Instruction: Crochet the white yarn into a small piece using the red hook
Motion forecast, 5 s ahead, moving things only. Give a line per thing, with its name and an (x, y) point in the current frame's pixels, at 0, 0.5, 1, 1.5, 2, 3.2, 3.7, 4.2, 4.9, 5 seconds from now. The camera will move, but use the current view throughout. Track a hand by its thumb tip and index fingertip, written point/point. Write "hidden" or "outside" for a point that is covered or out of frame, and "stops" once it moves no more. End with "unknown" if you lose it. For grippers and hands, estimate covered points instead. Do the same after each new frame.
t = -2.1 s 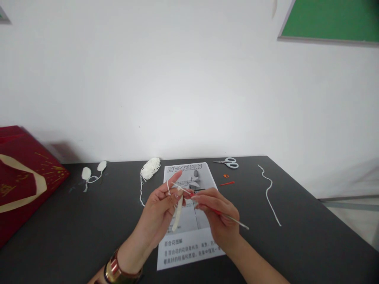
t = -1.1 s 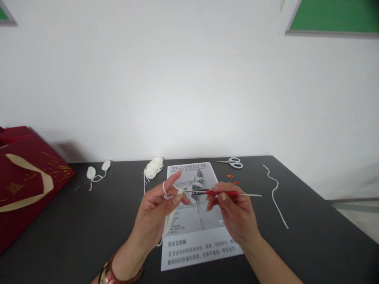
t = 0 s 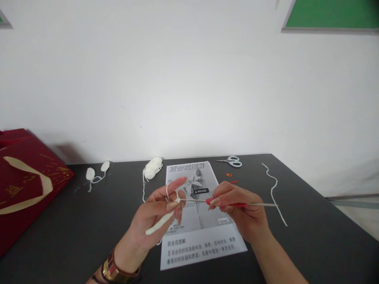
red-handled crochet hook: (227, 204) (218, 200) (220, 195) (225, 199) (223, 192) (225, 193) (229, 203) (211, 222) (209, 224) (211, 221)
white crocheted yarn piece: (163, 220) (179, 217) (175, 219) (169, 220) (172, 214) (178, 228) (177, 226) (189, 212) (182, 210) (180, 210)
left hand: (176, 204)/(183, 181) (183, 198)/(177, 174) (180, 199)/(175, 174) (177, 200)/(173, 175) (182, 202)/(183, 179) (193, 211)/(196, 185) (189, 207)/(193, 182) (188, 195)/(179, 171) (184, 194)/(175, 170) (183, 195)/(178, 172)
right hand: (221, 205)/(217, 204) (214, 201)/(210, 195) (219, 196)/(215, 192) (222, 200)/(219, 196) (223, 188)/(218, 190) (224, 189)/(220, 194) (220, 204)/(216, 204) (208, 219)/(195, 213) (206, 226)/(193, 213) (207, 221)/(195, 211)

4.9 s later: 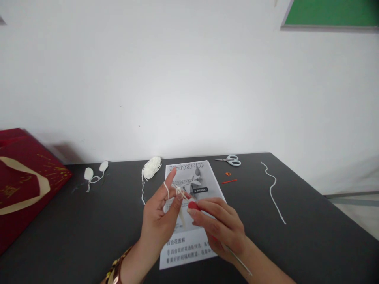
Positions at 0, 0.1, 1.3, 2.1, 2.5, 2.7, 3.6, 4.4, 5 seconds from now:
red-handled crochet hook: (207, 225) (209, 222) (205, 189) (213, 198) (210, 196) (209, 195) (215, 209) (222, 194) (225, 194)
white crocheted yarn piece: (181, 210) (178, 210) (183, 219) (196, 234) (184, 217) (190, 211) (187, 204) (172, 216) (163, 226)
left hand: (182, 194)/(173, 170) (181, 195)/(176, 171) (192, 203)/(195, 183) (180, 208)/(173, 224) (197, 227)/(204, 191) (190, 213)/(200, 189) (190, 192)/(177, 172) (181, 197)/(181, 175) (180, 209)/(184, 185)
right hand: (205, 226)/(191, 213) (205, 221)/(193, 212) (207, 184)/(202, 187) (210, 188)/(210, 197) (209, 186)/(207, 193) (210, 185)/(206, 190) (206, 204)/(198, 196) (219, 195)/(214, 192) (225, 190)/(220, 192)

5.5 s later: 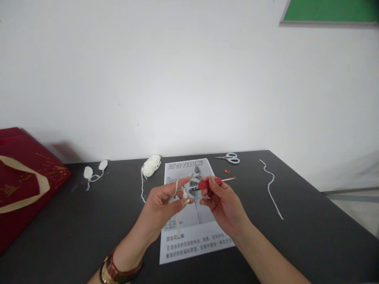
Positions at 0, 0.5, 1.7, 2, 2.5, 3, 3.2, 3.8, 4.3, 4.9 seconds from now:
red-handled crochet hook: (210, 183) (222, 188) (212, 210) (208, 211) (211, 215) (228, 192) (223, 185) (208, 184) (208, 185) (205, 211)
white crocheted yarn piece: (178, 213) (177, 221) (178, 206) (176, 199) (174, 199) (164, 212) (169, 214) (177, 205) (179, 203) (181, 204)
left hand: (191, 200)/(190, 180) (192, 208)/(194, 187) (186, 192)/(185, 172) (183, 188)/(183, 170) (180, 188)/(184, 177) (182, 197)/(187, 183) (186, 199)/(192, 187) (188, 192)/(189, 179) (189, 193)/(185, 176) (186, 185)/(179, 169)
right hand: (210, 178)/(204, 181) (219, 182)/(215, 189) (206, 210)/(194, 205) (207, 215)/(193, 204) (207, 214)/(195, 205) (225, 190)/(219, 193) (222, 179)/(216, 186) (209, 179)/(205, 182) (207, 180)/(203, 181) (199, 205)/(192, 196)

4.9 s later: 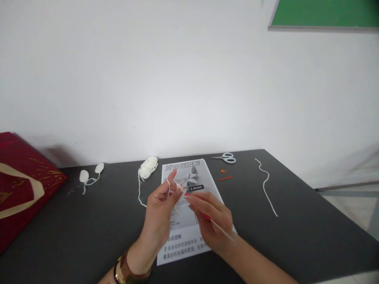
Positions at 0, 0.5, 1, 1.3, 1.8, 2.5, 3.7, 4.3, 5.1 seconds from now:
red-handled crochet hook: (200, 211) (205, 188) (211, 189) (212, 190) (210, 185) (201, 185) (199, 186) (202, 180) (197, 177)
white crocheted yarn piece: (177, 205) (163, 206) (155, 212) (152, 214) (160, 218) (173, 205) (177, 203) (175, 201) (168, 199)
left hand: (182, 186)/(175, 170) (178, 191)/(177, 169) (170, 198)/(175, 172) (167, 201)/(176, 174) (177, 208)/(181, 184) (187, 196)/(187, 180) (183, 200)/(186, 178) (187, 189)/(188, 165) (179, 186)/(179, 164)
right hand: (194, 205)/(188, 196) (202, 189)/(197, 186) (209, 188)/(204, 187) (211, 190)/(205, 190) (211, 180)/(206, 184) (201, 180)/(196, 183) (197, 182)/(193, 185) (202, 177)/(197, 177) (197, 172)/(192, 173)

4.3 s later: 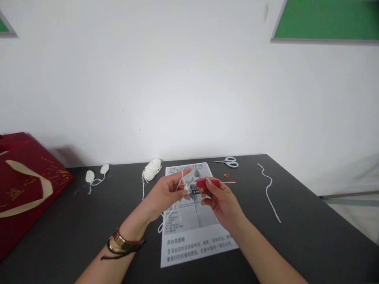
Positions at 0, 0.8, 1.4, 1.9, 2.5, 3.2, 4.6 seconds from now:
red-handled crochet hook: (207, 183) (202, 179) (205, 181) (212, 181) (217, 184) (217, 184) (208, 190)
white crocheted yarn piece: (180, 203) (174, 200) (176, 205) (179, 210) (178, 212) (177, 213) (189, 216)
left hand: (192, 191)/(193, 168) (184, 188)/(185, 167) (189, 194)/(189, 171) (190, 203)/(193, 176) (190, 208)/(196, 180) (188, 208)/(194, 180) (196, 201)/(199, 184)
right hand: (207, 180)/(202, 180) (201, 175)/(197, 175) (205, 177)/(201, 179) (211, 176)/(208, 181) (215, 181)/(212, 186) (216, 180)/(212, 185) (203, 191)/(203, 193)

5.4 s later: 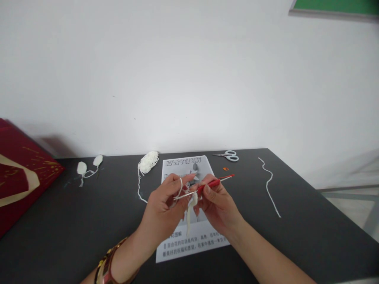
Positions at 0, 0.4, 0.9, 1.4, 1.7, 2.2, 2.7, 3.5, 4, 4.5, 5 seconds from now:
red-handled crochet hook: (208, 185) (208, 185) (208, 187) (207, 186) (207, 187) (207, 186) (206, 187) (208, 188) (206, 187) (209, 187) (217, 186)
white crocheted yarn piece: (189, 211) (194, 198) (191, 217) (188, 211) (192, 203) (181, 199) (186, 201) (179, 203) (174, 203) stops
left hand: (193, 194)/(196, 177) (196, 195)/(197, 176) (199, 195)/(198, 178) (192, 197)/(196, 176) (197, 196)/(197, 173) (194, 194)/(191, 171) (191, 198)/(189, 171) (192, 199)/(190, 170) (191, 198)/(190, 172) (190, 200)/(188, 169) (188, 199)/(187, 170)
right hand: (205, 185)/(204, 187) (205, 184)/(203, 186) (204, 188)/(205, 188) (203, 188)/(203, 187) (202, 188)/(204, 187) (204, 185)/(204, 187) (205, 186)/(204, 189) (205, 188)/(203, 188) (204, 186)/(201, 188) (206, 187)/(204, 189) (212, 188)/(213, 188)

